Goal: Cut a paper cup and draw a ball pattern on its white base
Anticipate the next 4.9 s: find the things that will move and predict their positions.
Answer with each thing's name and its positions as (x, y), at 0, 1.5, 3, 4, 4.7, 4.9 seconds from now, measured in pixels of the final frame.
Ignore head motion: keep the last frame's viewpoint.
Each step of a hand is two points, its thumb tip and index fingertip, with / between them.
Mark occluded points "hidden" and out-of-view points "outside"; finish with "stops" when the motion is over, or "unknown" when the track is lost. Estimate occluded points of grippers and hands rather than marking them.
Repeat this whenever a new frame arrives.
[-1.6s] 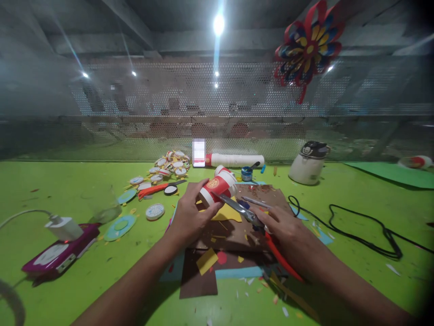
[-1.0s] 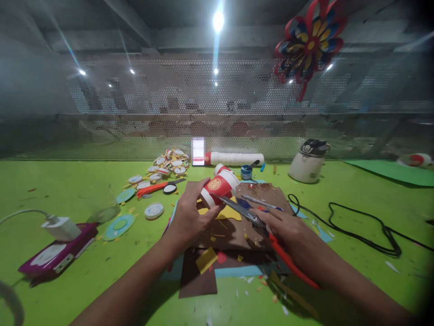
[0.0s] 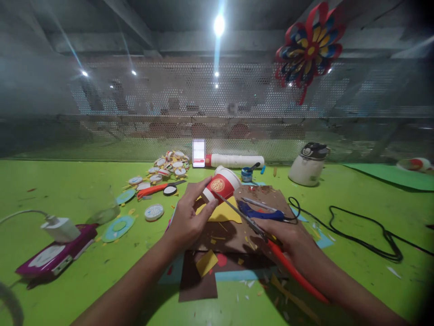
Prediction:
left hand: (217, 200)/(214, 178) (208, 190)/(206, 182) (215, 189)/(206, 185) stops
right hand: (252, 240)/(241, 226) (254, 245)/(248, 244) (247, 237)/(237, 229) (249, 234)/(237, 224) (246, 238)/(236, 224) (246, 240)/(234, 227)

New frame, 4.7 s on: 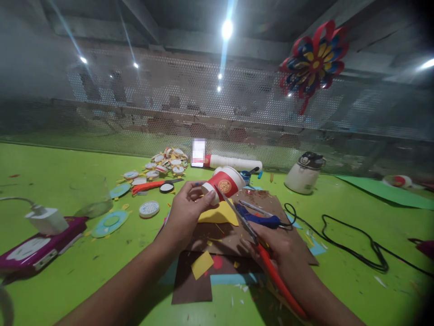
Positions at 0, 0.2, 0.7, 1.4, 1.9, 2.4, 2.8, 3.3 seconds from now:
right hand: (245, 241)/(234, 226) (244, 243)/(232, 229) (245, 242)/(234, 227) (248, 244)/(234, 230) (246, 248)/(234, 236) (248, 246)/(237, 246) (248, 245)/(233, 236) (248, 246)/(235, 239)

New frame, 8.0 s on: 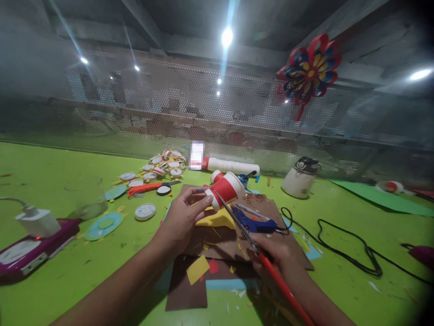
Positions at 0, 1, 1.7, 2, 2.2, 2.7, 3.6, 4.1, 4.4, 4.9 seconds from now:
right hand: (248, 252)/(247, 262) (253, 257)/(242, 250) (254, 261)/(236, 244) (254, 259)/(239, 248) (252, 256)/(239, 248) (251, 254)/(237, 242) (250, 258)/(232, 240) (251, 258)/(232, 237) (251, 258)/(233, 241) (250, 256)/(234, 240)

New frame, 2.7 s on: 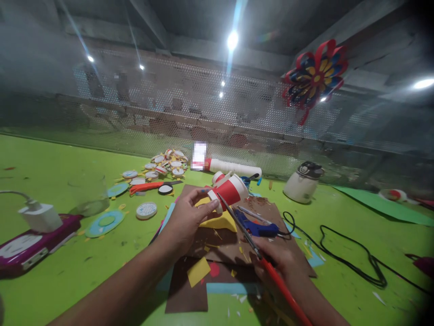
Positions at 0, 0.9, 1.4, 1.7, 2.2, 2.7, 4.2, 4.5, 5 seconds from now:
red and white paper cup with white base: (227, 193) (227, 192) (228, 192) (228, 192) (228, 194) (222, 192) (223, 192) (222, 195) (219, 204)
right hand: (253, 258)/(239, 245) (252, 262)/(234, 243) (253, 263)/(234, 239) (253, 262)/(235, 243) (252, 259)/(236, 242) (256, 266)/(235, 240) (260, 267)/(237, 238) stops

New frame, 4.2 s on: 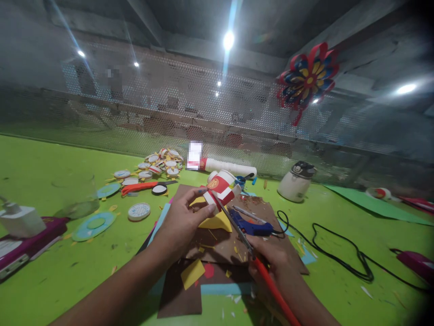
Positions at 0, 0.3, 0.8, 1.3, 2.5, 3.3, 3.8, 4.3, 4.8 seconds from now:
red-handled scissors: (252, 254) (253, 254) (252, 254) (256, 239) (255, 242) (256, 244) stops
red and white paper cup with white base: (218, 192) (217, 195) (213, 204) (208, 200) (228, 206) (228, 210) stops
red and white paper cup rim section: hidden hidden (224, 188) (242, 215) stops
left hand: (221, 205)/(212, 193) (221, 206)/(213, 193) (223, 209)/(214, 194) (209, 198)/(209, 192) (230, 220)/(221, 190) (230, 221)/(221, 192) (229, 220)/(221, 195) unknown
right hand: (255, 266)/(232, 238) (255, 268)/(231, 241) (255, 268)/(231, 238) (258, 248)/(244, 227) (232, 251)/(233, 223) (237, 255)/(236, 225) (236, 257)/(238, 222) (240, 254)/(241, 225) (240, 255)/(241, 224)

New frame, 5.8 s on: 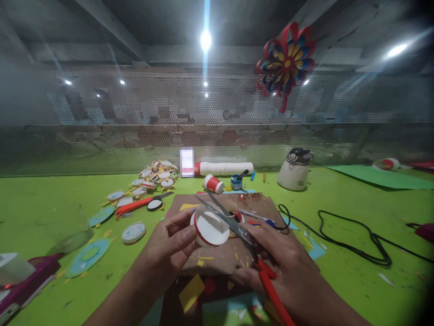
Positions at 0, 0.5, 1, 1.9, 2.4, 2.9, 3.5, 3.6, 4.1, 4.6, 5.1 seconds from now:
red and white paper cup with white base: (210, 227) (207, 228) (209, 233) (207, 235) (205, 235) (204, 240) (203, 233) (207, 233) (209, 221) (208, 225) (209, 229)
left hand: (199, 225)/(209, 207) (193, 223)/(209, 211) (197, 226)/(208, 217) (195, 227)/(217, 224) (191, 226)/(213, 222) (193, 224)/(216, 232) (191, 217)/(213, 229) (193, 215)/(210, 220) (207, 230)/(212, 207) (201, 231)/(211, 216) (201, 234)/(216, 219)
right hand: (238, 269)/(235, 230) (240, 267)/(236, 236) (238, 271)/(235, 234) (234, 275)/(233, 234) (236, 273)/(232, 239) (234, 279)/(231, 237) (235, 272)/(232, 239) (237, 266)/(235, 241) (234, 261)/(235, 237) (232, 265)/(233, 239) (231, 269)/(230, 233)

